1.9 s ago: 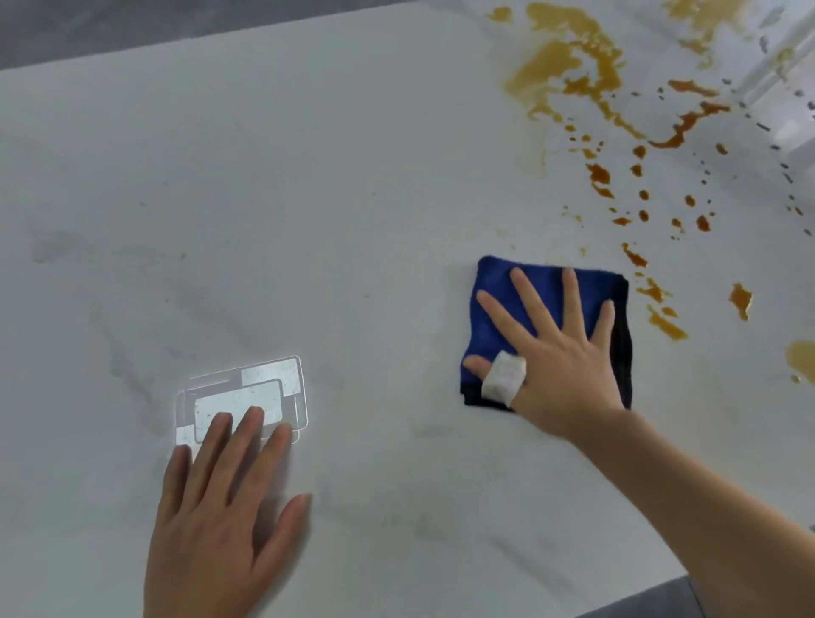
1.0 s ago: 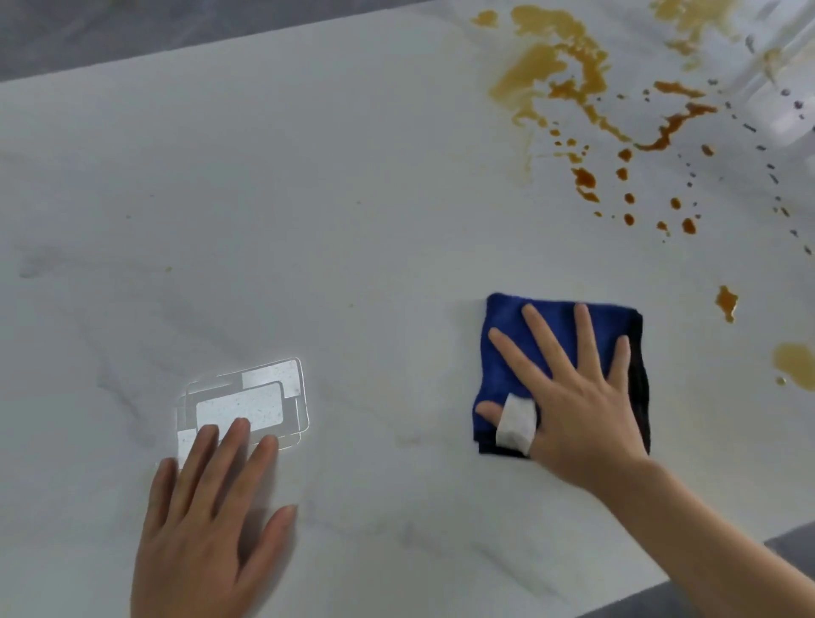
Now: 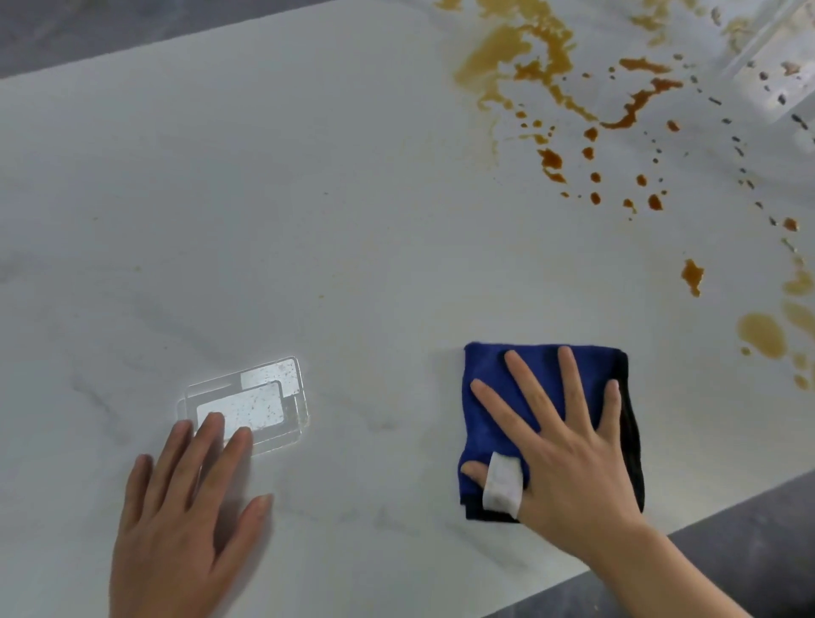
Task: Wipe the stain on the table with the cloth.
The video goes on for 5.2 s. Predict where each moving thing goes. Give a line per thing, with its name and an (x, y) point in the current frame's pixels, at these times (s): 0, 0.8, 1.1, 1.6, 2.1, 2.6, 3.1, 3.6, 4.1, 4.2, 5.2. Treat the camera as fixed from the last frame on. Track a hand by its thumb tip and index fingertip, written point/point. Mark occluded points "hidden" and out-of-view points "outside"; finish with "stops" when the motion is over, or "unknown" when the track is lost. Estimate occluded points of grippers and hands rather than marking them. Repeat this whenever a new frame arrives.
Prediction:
folded blue cloth with black trim: (551, 433) (553, 423) (549, 412) (531, 362) (517, 167) (517, 210) (537, 145) (525, 62) (467, 83) (481, 52) (453, 29)
left hand: (271, 484)/(249, 435) (397, 265)/(365, 220) (401, 218)/(374, 176) (401, 206)/(370, 182) (404, 209)/(371, 183) (408, 194)/(369, 192) (407, 190)/(371, 191) (403, 195)/(375, 187) (405, 197)/(376, 182) stops
right hand: (465, 454)/(481, 387) (465, 444)/(480, 380) (457, 449)/(475, 367) (448, 401)/(465, 316) (453, 175)/(460, 132) (455, 230)/(455, 197) (470, 163)/(477, 128) (468, 70)/(477, 36) (413, 100)/(413, 55) (425, 62)/(431, 28) (399, 44)/(401, 9)

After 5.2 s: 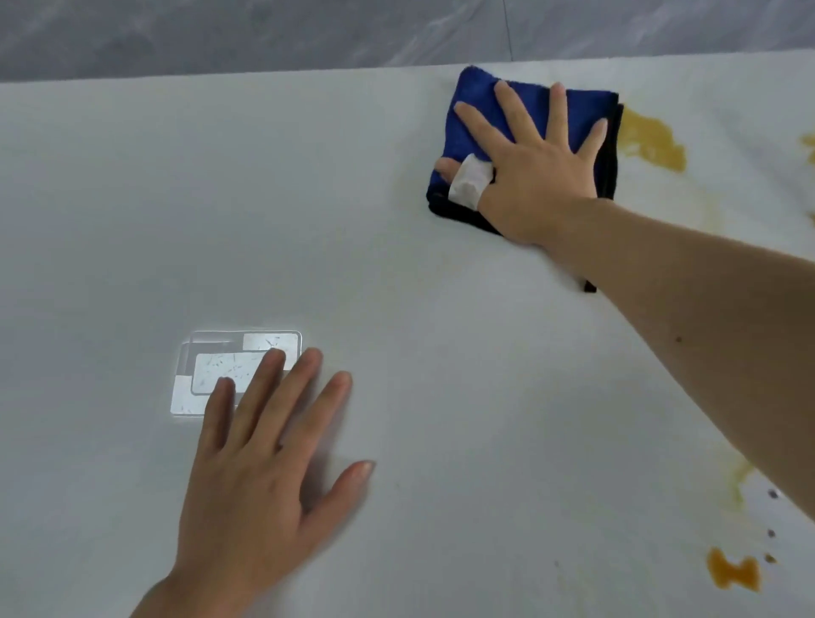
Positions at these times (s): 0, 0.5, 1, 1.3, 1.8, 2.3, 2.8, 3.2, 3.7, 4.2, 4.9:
folded blue cloth with black trim: (530, 157) (506, 161) (582, 187) (603, 132) (607, 189) (684, 223) (685, 262) (591, 362) (691, 447) (753, 463) outside
right hand: (442, 164)/(464, 102) (424, 177)/(441, 105) (490, 201)/(522, 129) (515, 137)/(543, 79) (520, 203)/(542, 126) (581, 228)/(617, 159) (587, 269)/(612, 195) (494, 403)/(503, 312) (577, 457)/(596, 370) (637, 461)/(663, 370) outside/(613, 528)

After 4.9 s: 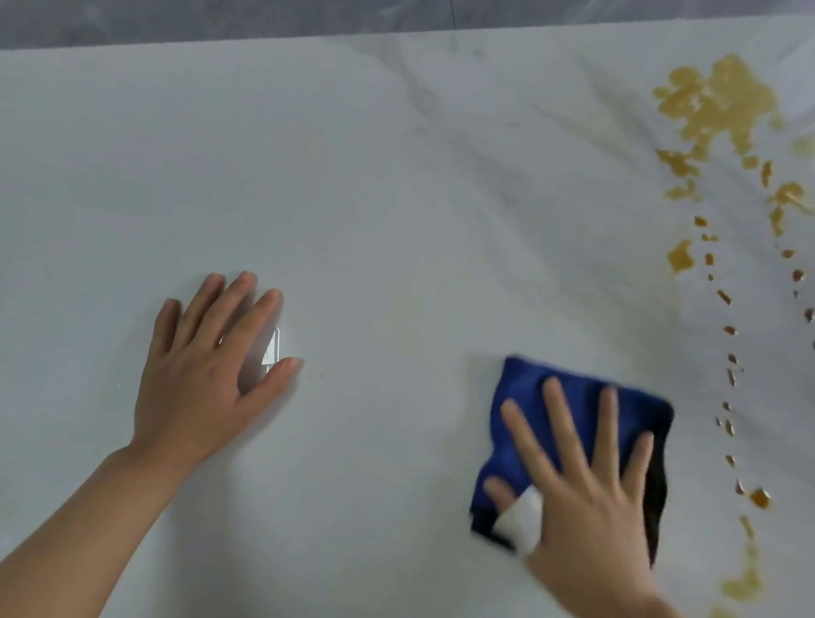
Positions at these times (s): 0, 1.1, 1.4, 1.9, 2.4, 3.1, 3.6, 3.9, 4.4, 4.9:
folded blue cloth with black trim: (574, 465) (502, 497) (605, 578) (523, 518) (571, 590) (575, 603) outside (554, 576) outside outside
left hand: (297, 352)/(271, 298) (288, 362)/(274, 290) (287, 363)/(271, 288) (289, 361)/(273, 287) (287, 363)/(270, 291) outside/(324, 575) outside/(318, 567) outside/(317, 566) outside/(314, 567) outside/(319, 566)
right hand: (485, 470)/(502, 404) (420, 506)/(434, 435) (517, 560)/(546, 474) (433, 519)/(456, 443) (473, 581)/(510, 495) (474, 604)/(515, 503) outside (468, 608)/(485, 506) outside outside

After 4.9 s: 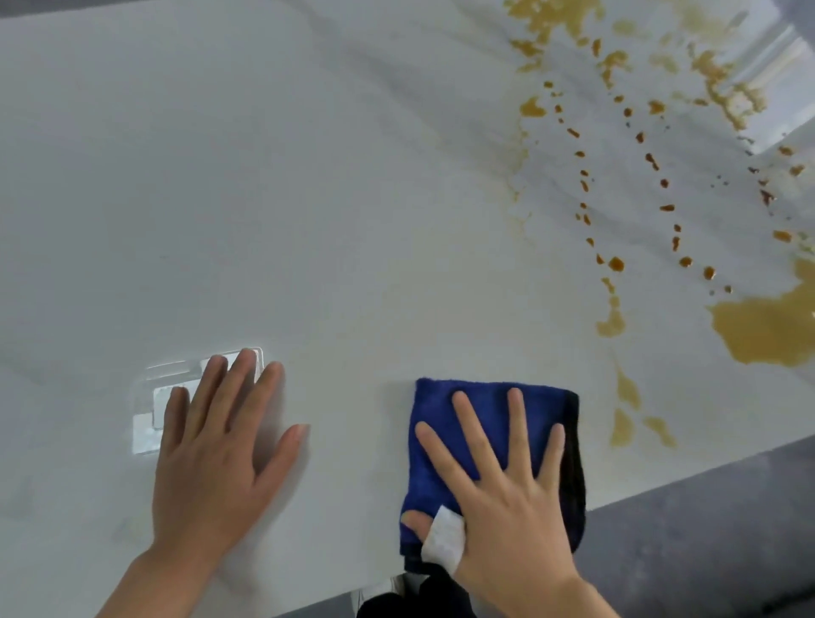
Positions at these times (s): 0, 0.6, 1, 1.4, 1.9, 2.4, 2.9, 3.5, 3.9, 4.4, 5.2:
folded blue cloth with black trim: (494, 475) (575, 452) (631, 306) (522, 304) (545, 274) (560, 192) (506, 189) (509, 179) (507, 186) (519, 108) (545, 70)
left hand: (299, 417)/(273, 378) (303, 417)/(274, 373) (303, 416)/(274, 371) (307, 413)/(273, 371) (299, 415)/(268, 372) (298, 413)/(268, 366) (303, 403)/(273, 361) (367, 214)/(328, 186) (373, 161)/(339, 136) (369, 168)/(338, 148) (374, 152)/(342, 153)
right hand: (404, 514)/(424, 423) (490, 492)/(498, 410) (562, 326)/(570, 262) (451, 332)/(452, 277) (479, 296)/(496, 230) (499, 202)/(509, 155) (447, 206)/(449, 154) (447, 198)/(450, 145) (443, 201)/(447, 161) (468, 119)/(476, 76) (493, 72)/(508, 46)

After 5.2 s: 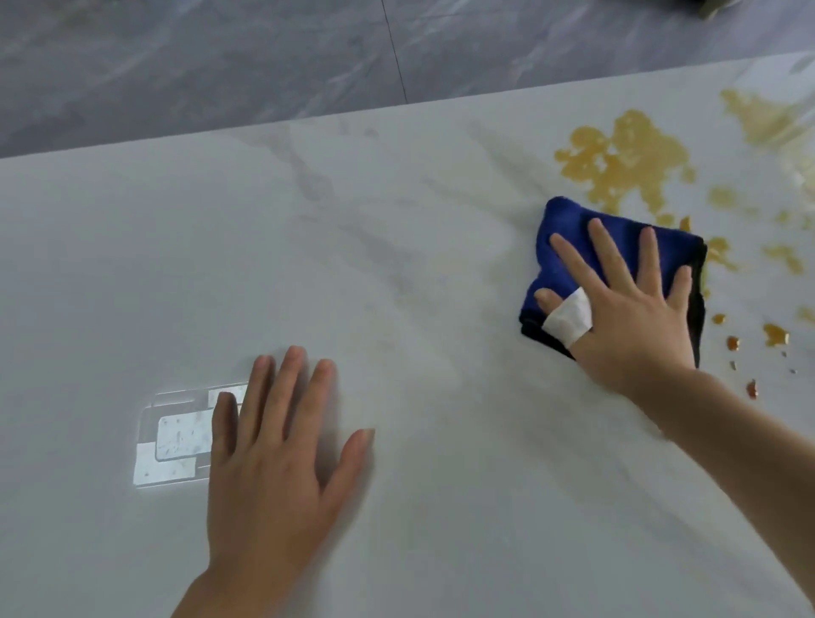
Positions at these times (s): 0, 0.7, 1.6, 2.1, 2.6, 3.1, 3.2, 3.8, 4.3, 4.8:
folded blue cloth with black trim: (616, 291) (572, 274) (488, 238) (522, 208) (536, 137) (564, 131) (593, 133) (604, 167) (563, 260) (599, 331)
left hand: (360, 422)/(324, 372) (365, 416)/(328, 372) (371, 409)/(332, 363) (361, 419)/(317, 365) (362, 416)/(317, 366) (367, 416)/(324, 365) (366, 415)/(323, 363) (365, 422)/(318, 368) (364, 427)/(321, 372) (365, 420)/(323, 372)
right hand: (541, 290)/(562, 232) (493, 285)/(507, 223) (416, 259)/(419, 195) (447, 228)/(461, 168) (474, 136)/(478, 94) (496, 128)/(507, 87) (527, 133)/(539, 90) (536, 165)/(550, 120) (493, 279)/(495, 213) (521, 369)/(521, 296)

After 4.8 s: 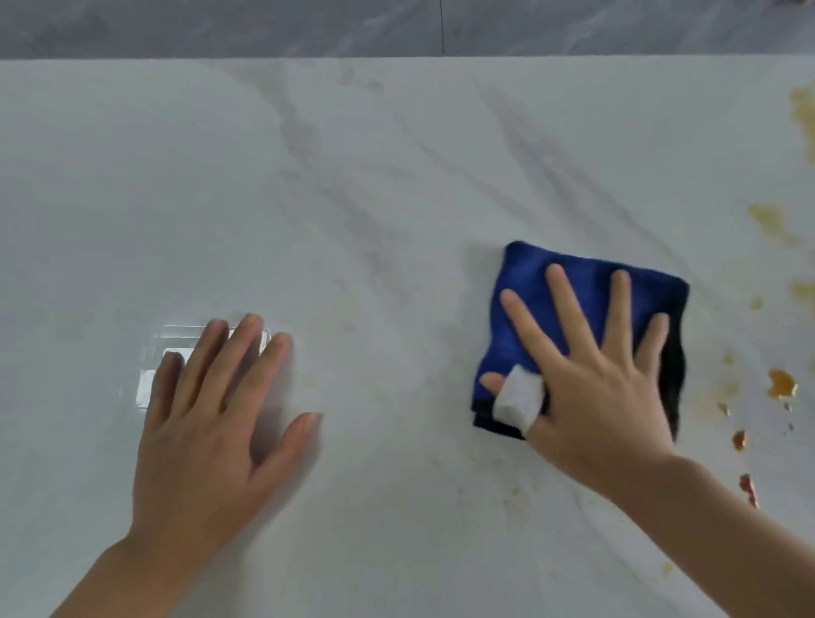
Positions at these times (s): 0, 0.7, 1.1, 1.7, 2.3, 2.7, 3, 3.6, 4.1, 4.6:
folded blue cloth with black trim: (582, 348) (547, 409) (631, 341) (612, 379) (560, 464) outside (487, 452) outside outside outside
left hand: (310, 406)/(282, 345) (309, 410)/(279, 346) (306, 411)/(276, 341) (302, 414)/(276, 338) stops
right hand: (489, 375)/(508, 296) (457, 438)/(469, 354) (546, 352)/(565, 275) (530, 383)/(539, 310) (484, 478)/(481, 398) outside/(516, 532) (414, 470)/(411, 391) outside/(486, 555) outside (585, 610)/(601, 521)

